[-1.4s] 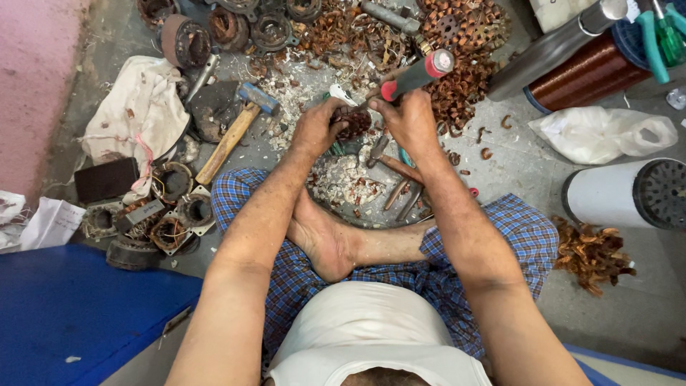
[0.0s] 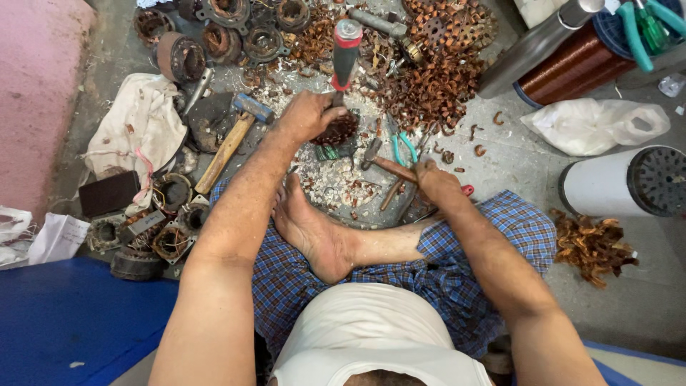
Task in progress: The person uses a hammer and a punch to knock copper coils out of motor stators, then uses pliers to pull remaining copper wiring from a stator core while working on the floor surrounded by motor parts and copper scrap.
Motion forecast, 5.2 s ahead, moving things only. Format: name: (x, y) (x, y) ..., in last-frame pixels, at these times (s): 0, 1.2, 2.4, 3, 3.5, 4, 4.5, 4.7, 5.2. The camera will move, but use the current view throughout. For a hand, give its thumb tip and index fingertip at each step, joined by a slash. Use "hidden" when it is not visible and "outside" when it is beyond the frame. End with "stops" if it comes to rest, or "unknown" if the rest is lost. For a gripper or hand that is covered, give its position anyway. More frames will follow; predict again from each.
chisel with red and dark green handle: (343, 71) (344, 89) (346, 94) (388, 145) (383, 126) (387, 94) (381, 95) (381, 93) (363, 83)
small hammer with brown wooden handle: (399, 170) (606, 89) hidden (388, 176) stops
left hand: (344, 115)/(340, 107) (344, 118)/(334, 107) (339, 119)/(336, 118) (334, 126)/(326, 106) (332, 128)/(335, 108) (334, 131)/(337, 109) (335, 131)/(336, 110) (335, 131)/(337, 109) (356, 116)/(342, 113)
right hand: (422, 187)/(416, 171) (498, 150)/(509, 86) (329, 112)/(355, 65) (384, 145)/(396, 133) (374, 129)/(381, 117) (376, 100)/(391, 80) (371, 100)/(385, 79) (370, 100)/(384, 79) (350, 95)/(367, 67)

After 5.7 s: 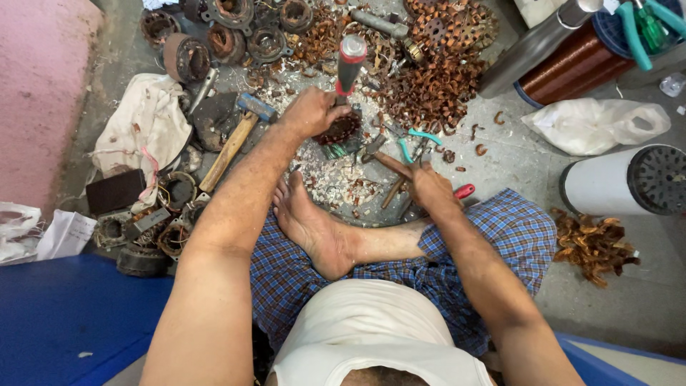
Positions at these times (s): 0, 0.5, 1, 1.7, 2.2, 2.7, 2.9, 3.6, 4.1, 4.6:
chisel with red and dark green handle: (346, 77) (350, 85) (345, 78) (352, 90) (343, 83) (366, 140) (376, 161) (369, 150) (375, 140) (399, 99)
small hammer with brown wooden handle: (399, 168) (412, 99) (393, 148) (423, 100) (404, 177) (399, 171) stops
left hand: (348, 112)/(337, 107) (349, 116)/(339, 111) (349, 117)/(338, 104) (350, 123)/(339, 110) (346, 116)/(330, 106) (335, 127)/(343, 105) (334, 130)/(346, 108) (323, 119)/(331, 103) stops
right hand: (410, 185)/(410, 166) (435, 121)/(447, 69) (437, 151)/(421, 101) (466, 132)/(476, 97) (414, 190)/(405, 162) (349, 141)/(355, 126) (363, 171)/(369, 158) (352, 157)/(367, 143) (362, 147)/(381, 128) (391, 94)/(422, 77)

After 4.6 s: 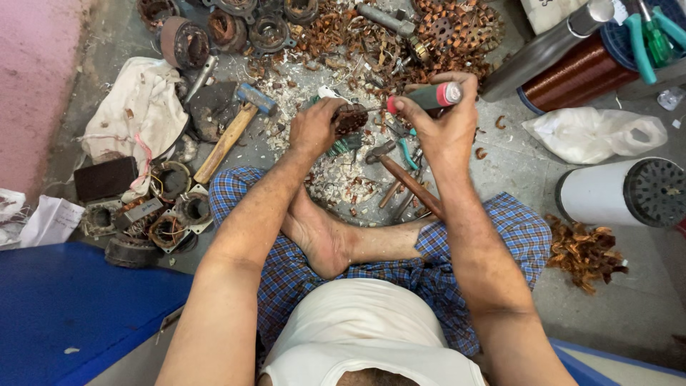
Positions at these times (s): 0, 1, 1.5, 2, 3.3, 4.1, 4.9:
chisel with red and dark green handle: (411, 102) (390, 80) (383, 79) (380, 74) (364, 77) (374, 91) (372, 94)
small hammer with brown wooden handle: (405, 180) (405, 180) (405, 180) (405, 180) (443, 133) (475, 102) (478, 132)
left hand: (332, 121)/(344, 100) (335, 118)/(350, 95) (342, 124)/(350, 104) (369, 108)/(351, 111) (368, 107)/(348, 102) (372, 116)/(354, 111) (375, 118)/(350, 117)
right hand: (403, 96)/(435, 80) (374, 78)/(410, 56) (365, 75)/(402, 50) (358, 80)/(394, 45) (442, 170)/(444, 146) (486, 155)/(509, 97) (487, 177)/(517, 118)

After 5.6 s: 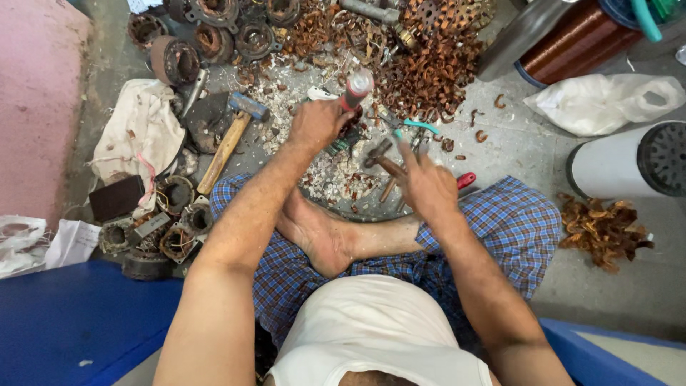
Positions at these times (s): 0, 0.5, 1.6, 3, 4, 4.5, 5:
chisel with red and dark green handle: (352, 96) (381, 155) (381, 149) (389, 94) (381, 90) (362, 82) (342, 61)
left hand: (352, 118)/(334, 116) (342, 129)/(345, 98) (336, 123)/(329, 105) (331, 122)/(337, 96) (342, 121)/(340, 101) (351, 116)/(346, 100) (354, 104)/(342, 105)
right hand: (401, 176)/(403, 136) (373, 167)/(386, 154) (369, 156)/(379, 141) (381, 95)/(405, 73) (371, 89)/(390, 66) (351, 84)/(375, 59) (376, 129)/(385, 96)

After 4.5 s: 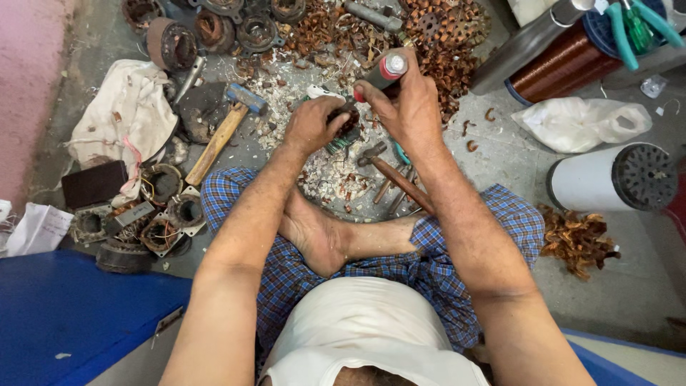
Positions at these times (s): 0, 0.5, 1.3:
chisel with red and dark green handle: (371, 84) (344, 62) (360, 80)
small hammer with brown wooden handle: (398, 180) (398, 180) (476, 90)
right hand: (359, 85)/(385, 62) (377, 131)/(388, 99) (456, 143)/(496, 91)

